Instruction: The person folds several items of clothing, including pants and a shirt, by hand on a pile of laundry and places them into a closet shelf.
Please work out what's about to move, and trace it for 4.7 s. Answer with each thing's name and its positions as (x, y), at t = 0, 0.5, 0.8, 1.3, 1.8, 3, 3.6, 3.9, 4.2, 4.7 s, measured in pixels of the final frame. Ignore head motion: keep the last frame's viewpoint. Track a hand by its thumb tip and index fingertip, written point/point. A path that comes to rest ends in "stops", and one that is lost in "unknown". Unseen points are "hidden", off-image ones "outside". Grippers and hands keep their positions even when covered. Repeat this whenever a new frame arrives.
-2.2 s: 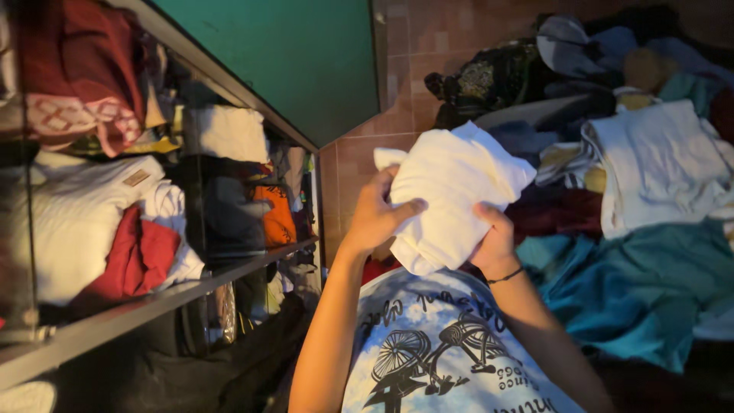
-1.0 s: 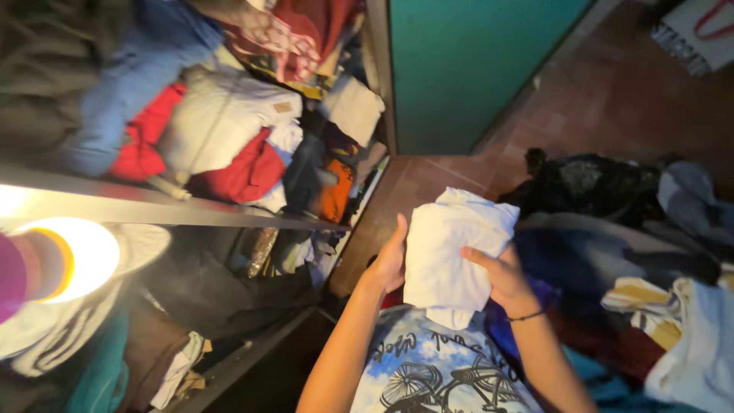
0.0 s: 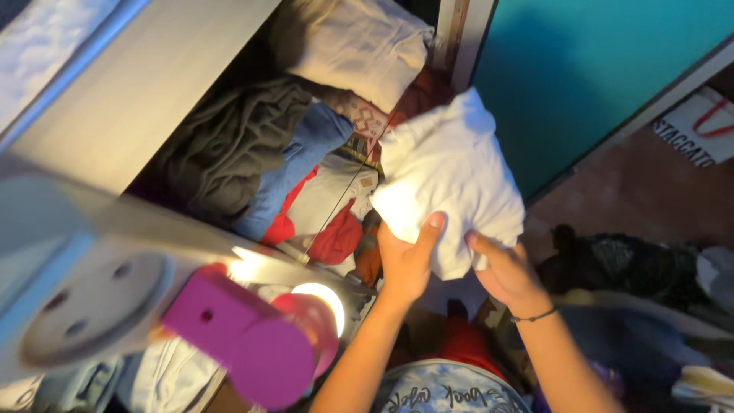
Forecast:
folded white garment: (450, 184) (384, 12) (369, 35) stops
folded light blue garment: outside outside outside outside outside outside (596, 361) (534, 317) (486, 251) (451, 71)
left hand: (440, 214)/(429, 186) (392, 34)/(347, 1) (454, 114)/(419, 68) (606, 343)/(605, 298) outside outside (521, 316)/(560, 318) (456, 300)/(494, 303) (438, 283)/(442, 251) (388, 149)/(393, 144)
right hand: (470, 237)/(468, 200) (410, 49)/(413, 48) (447, 96)/(439, 77) (586, 326)/(595, 299) outside outside outside (567, 374)/(537, 335) (521, 264)/(524, 233) (501, 84)/(503, 33)

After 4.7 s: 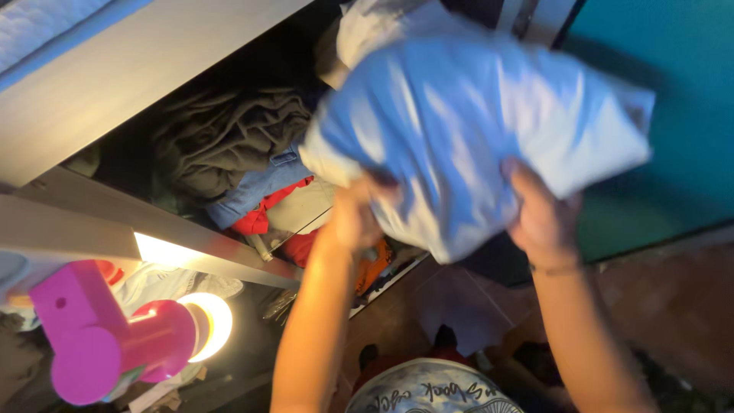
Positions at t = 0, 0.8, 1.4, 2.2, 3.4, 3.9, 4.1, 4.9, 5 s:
folded light blue garment: (470, 138) (416, 45) (414, 45) (414, 62) (523, 326) outside outside outside outside
left hand: (386, 188)/(394, 186) (394, 95)/(324, 65) (423, 119)/(353, 77) (400, 117)/(351, 96) (494, 372)/(495, 328) outside outside outside outside
right hand: (512, 168)/(534, 119) (421, 146)/(431, 72) (421, 120)/(401, 54) (416, 159)/(449, 107) (533, 378)/(530, 350) outside outside outside outside

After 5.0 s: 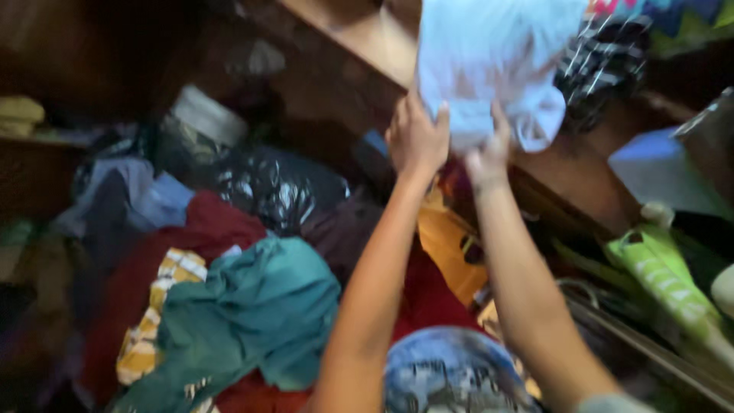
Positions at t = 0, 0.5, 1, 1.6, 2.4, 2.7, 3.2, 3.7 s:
folded light blue garment: (493, 67) (451, 105) (451, 105) (451, 105) (451, 105) (451, 105) hidden hidden
yellow and white striped shirt: (155, 312) (155, 312) (155, 312) (228, 373) (237, 382) (184, 370) outside outside
left hand: (451, 110)/(417, 98) (408, 179)/(389, 156) (265, 405)/(245, 401) outside outside outside outside outside
right hand: (494, 105)/(476, 95) (421, 163)/(397, 161) (237, 399)/(201, 384) outside outside outside outside outside

